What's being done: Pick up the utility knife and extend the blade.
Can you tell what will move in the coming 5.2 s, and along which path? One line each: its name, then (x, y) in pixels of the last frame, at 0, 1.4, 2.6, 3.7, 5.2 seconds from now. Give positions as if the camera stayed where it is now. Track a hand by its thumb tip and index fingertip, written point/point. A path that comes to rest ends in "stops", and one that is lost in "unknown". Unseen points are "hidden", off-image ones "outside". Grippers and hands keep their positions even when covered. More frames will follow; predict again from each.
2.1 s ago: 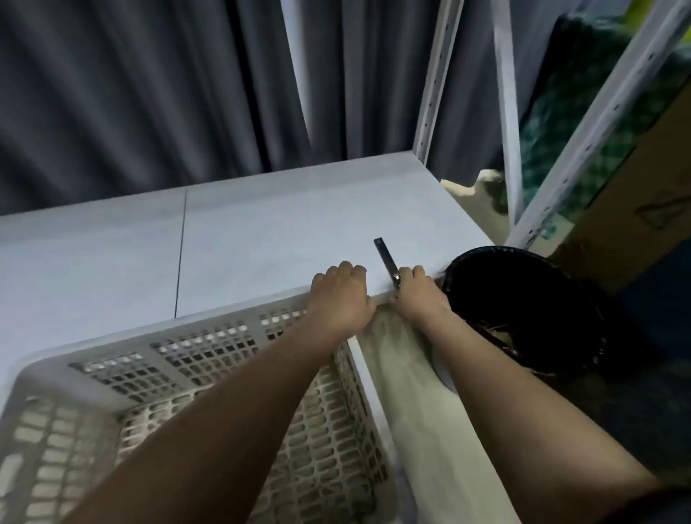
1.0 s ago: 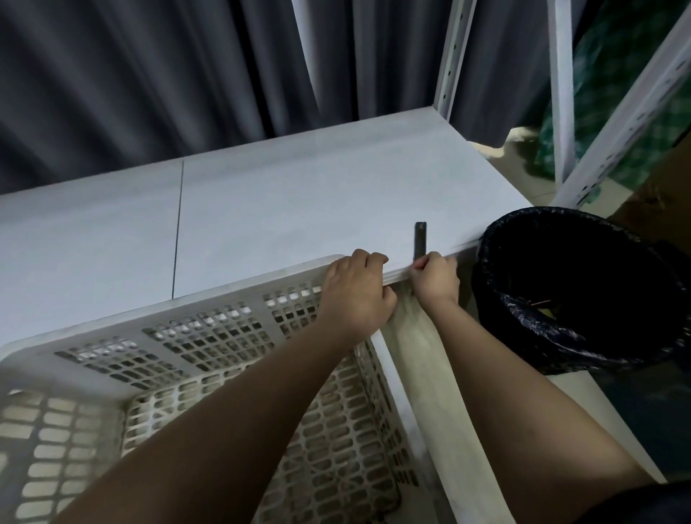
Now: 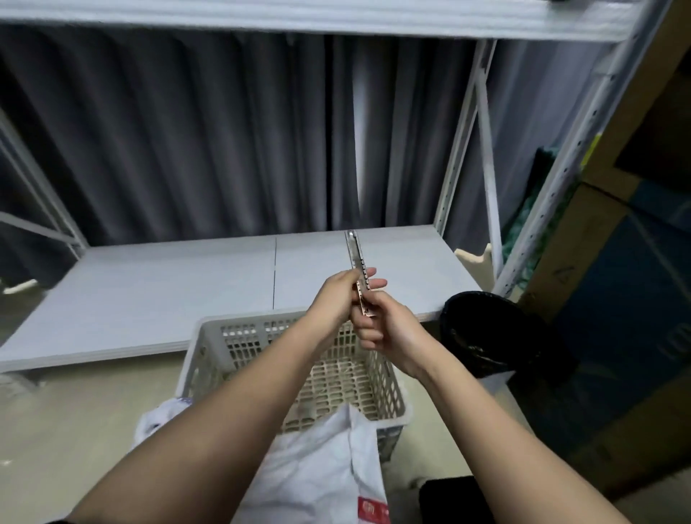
metal utility knife: (360, 273) (234, 305) (243, 314) (254, 318) (278, 319)
left hand: (359, 271)/(379, 272) (239, 306)/(260, 303) (238, 318)/(264, 317) (279, 351)/(233, 272) (283, 345)/(282, 315)
right hand: (359, 290)/(355, 303) (264, 311)/(239, 333) (259, 328)/(246, 355) (252, 324)/(244, 351) (273, 316)/(256, 336)

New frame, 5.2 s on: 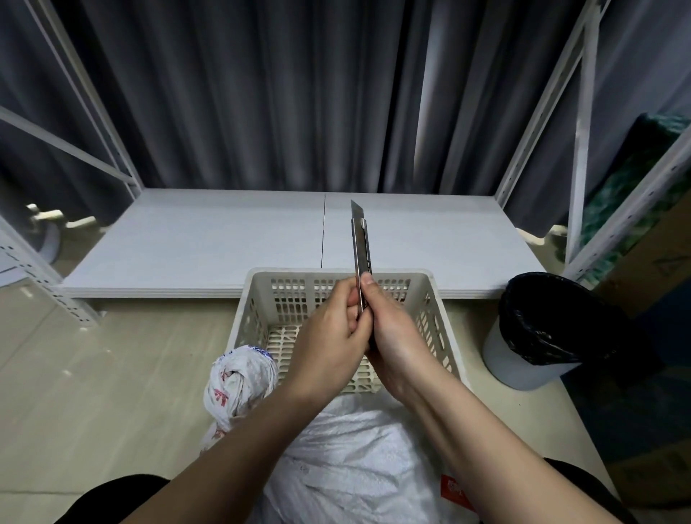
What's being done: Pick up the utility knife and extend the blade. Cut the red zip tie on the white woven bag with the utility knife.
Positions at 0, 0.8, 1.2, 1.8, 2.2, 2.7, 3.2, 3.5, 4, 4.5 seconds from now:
metal utility knife: (363, 276) (361, 295) (361, 291) (360, 284) (359, 302) (404, 344) (351, 380) (353, 468) (397, 452) (374, 411)
white woven bag: (345, 459) (345, 459) (345, 459) (345, 459) (345, 459) (345, 459) (339, 478) (324, 500) (337, 508) (327, 496)
red zip tie: (250, 430) (250, 430) (250, 430) (250, 430) (250, 430) (250, 430) (268, 442) (281, 451) (304, 466) (303, 416)
left hand: (368, 304)/(367, 272) (365, 310)/(371, 264) (368, 303)/(355, 255) (364, 296)/(359, 290) (361, 307)/(358, 290) (333, 330)/(354, 323) (293, 382)/(235, 391) (326, 399)/(277, 401) (317, 410)/(323, 405) (324, 368)/(328, 365)
right hand: (360, 272)/(342, 291) (365, 282)/(338, 290) (360, 279)/(340, 294) (361, 284)/(334, 300) (361, 311)/(338, 318) (403, 343)/(377, 341) (339, 368)/(333, 387) (339, 458)/(322, 465) (350, 479)/(363, 471) (315, 441)/(355, 410)

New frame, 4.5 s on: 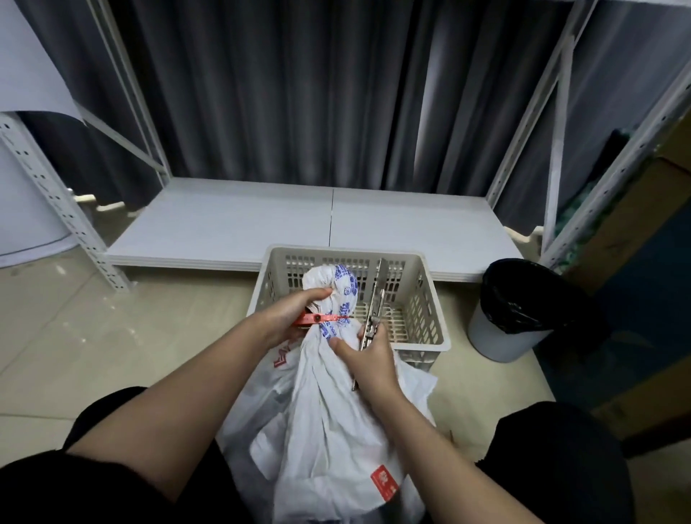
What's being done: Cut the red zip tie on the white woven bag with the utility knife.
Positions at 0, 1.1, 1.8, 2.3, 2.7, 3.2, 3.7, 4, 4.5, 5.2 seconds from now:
metal utility knife: (370, 322) (349, 332) (354, 374) (343, 393) (342, 392) (337, 392) (333, 398) (335, 397) stops
white woven bag: (329, 416) (324, 432) (327, 435) (323, 437) (323, 438) (321, 437) (318, 440) (319, 441) (318, 445) (317, 446)
red zip tie: (321, 319) (305, 318) stops
left hand: (335, 291)/(338, 295) (319, 298)/(317, 311) (300, 303)/(301, 314) (304, 302)/(306, 311) (305, 303)/(308, 311) (315, 308)/(319, 309) (311, 305)/(315, 308) (312, 307)/(316, 313) (324, 318)/(329, 323) (331, 325)/(335, 335)
right hand: (328, 338)/(356, 323) (326, 342)/(339, 346) (348, 360)/(346, 392) (339, 393)/(338, 414) (337, 389)/(338, 411) (330, 391)/(332, 415) (333, 374)/(325, 405) (332, 378)/(333, 405) (333, 382)/(338, 411) (331, 381)/(338, 412)

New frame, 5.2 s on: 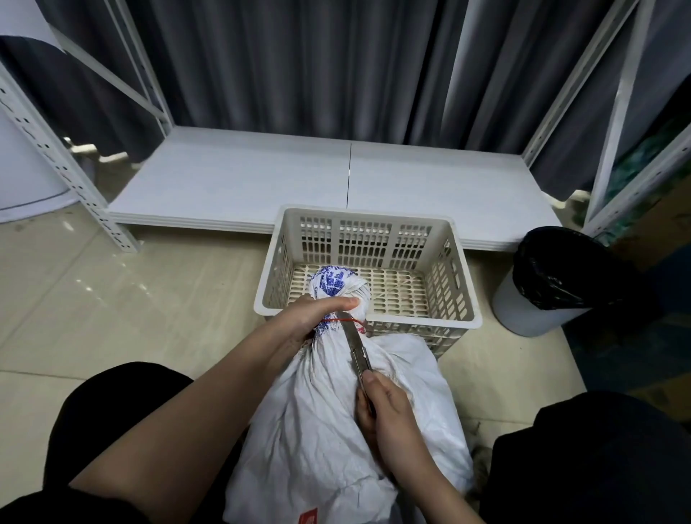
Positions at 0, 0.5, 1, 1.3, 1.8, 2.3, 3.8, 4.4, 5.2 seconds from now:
metal utility knife: (366, 384) (364, 381) (363, 387) (362, 383) (362, 367) (366, 377) (373, 369) (431, 360) (396, 311)
white woven bag: (335, 421) (337, 424) (335, 420) (335, 419) (336, 416) (338, 409) (342, 405) (332, 390) (341, 377)
left hand: (359, 304)/(361, 315) (342, 299)/(365, 313) (334, 295)/(349, 299) (336, 293)/(352, 297) (340, 292)/(354, 297) (336, 285)/(347, 284) (346, 290)/(356, 297) (290, 282)/(295, 287) (368, 267)/(338, 265)
right hand: (360, 370)/(368, 406) (360, 361)/(361, 395) (355, 356)/(368, 399) (354, 352)/(368, 391) (355, 350)/(369, 383) (357, 359)/(370, 395) (362, 351)/(377, 380) (415, 329)/(418, 369) (364, 310)/(379, 314)

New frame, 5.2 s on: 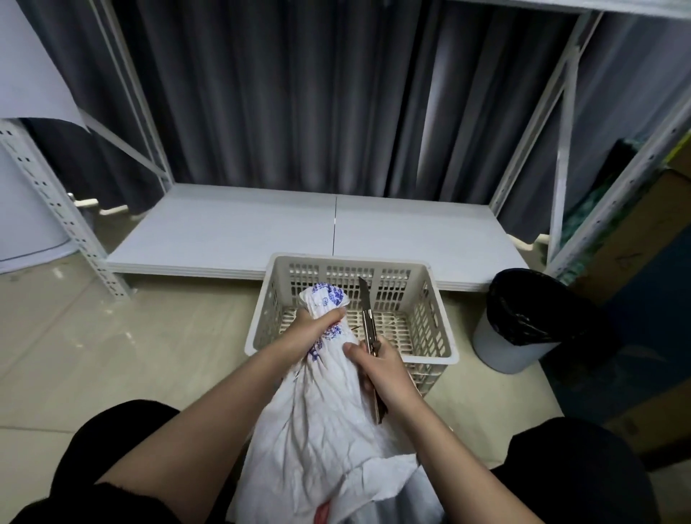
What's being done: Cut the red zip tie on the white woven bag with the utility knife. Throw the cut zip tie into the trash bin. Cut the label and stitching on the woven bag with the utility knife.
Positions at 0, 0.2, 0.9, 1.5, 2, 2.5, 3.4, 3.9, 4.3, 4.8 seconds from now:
metal utility knife: (373, 346) (376, 341) (391, 336) (442, 313) (528, 292) (570, 287) (534, 292) (508, 319) (528, 287) (497, 230)
white woven bag: (329, 421) (330, 426) (335, 425) (362, 419) (362, 419) (362, 419) (362, 419) (364, 421) (361, 370) (358, 356)
red zip tie: hidden hidden (237, 351) (380, 304) (485, 278) (543, 279) hidden hidden hidden hidden
left hand: (348, 308)/(323, 307) (348, 323)/(322, 311) (293, 338)/(280, 335) (402, 274)/(404, 282) (473, 247)/(482, 251) (536, 253)/(523, 271) (529, 313)/(527, 322) (479, 384)/(464, 365) (446, 259)/(460, 266) (454, 223)/(479, 201)
right hand: (345, 345)/(358, 349) (350, 342)/(364, 347) (366, 334)/(378, 341) (411, 317)/(423, 314) (494, 286)/(509, 287) (545, 282)/(552, 283) (519, 289)/(521, 294) (490, 316)/(499, 322) (503, 299)/(513, 288) (454, 236)/(481, 233)

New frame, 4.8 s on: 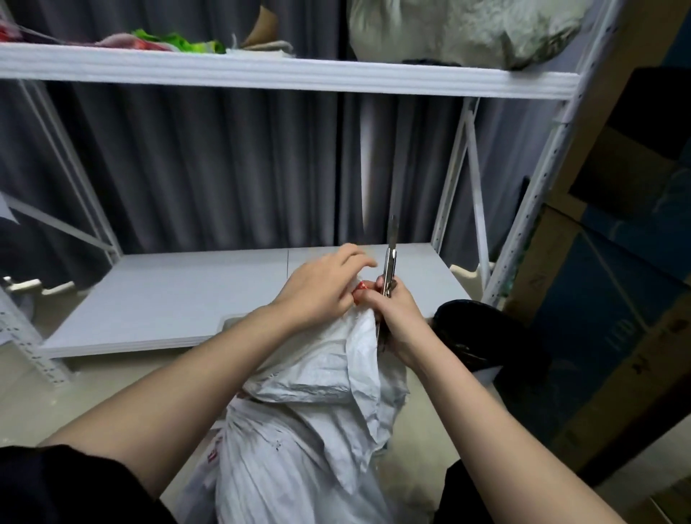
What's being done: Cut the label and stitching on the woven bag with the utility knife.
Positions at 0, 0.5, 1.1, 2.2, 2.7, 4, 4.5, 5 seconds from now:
metal utility knife: (388, 284) (372, 294) (353, 282) (361, 292) (366, 306) (360, 288) (355, 290) (356, 294)
left hand: (351, 282)/(372, 261) (313, 277)/(318, 281) (346, 296)/(328, 262) (311, 299)/(321, 271) (312, 289)/(323, 296) (279, 276)/(291, 292) (305, 320)/(288, 307) (304, 293)/(296, 294)
right hand: (355, 292)/(373, 288) (346, 312)/(360, 295) (315, 298)/(334, 280) (338, 294)/(348, 298) (346, 309)/(351, 309) (352, 298)/(359, 293) (349, 297)/(355, 297) (332, 300)/(345, 309)

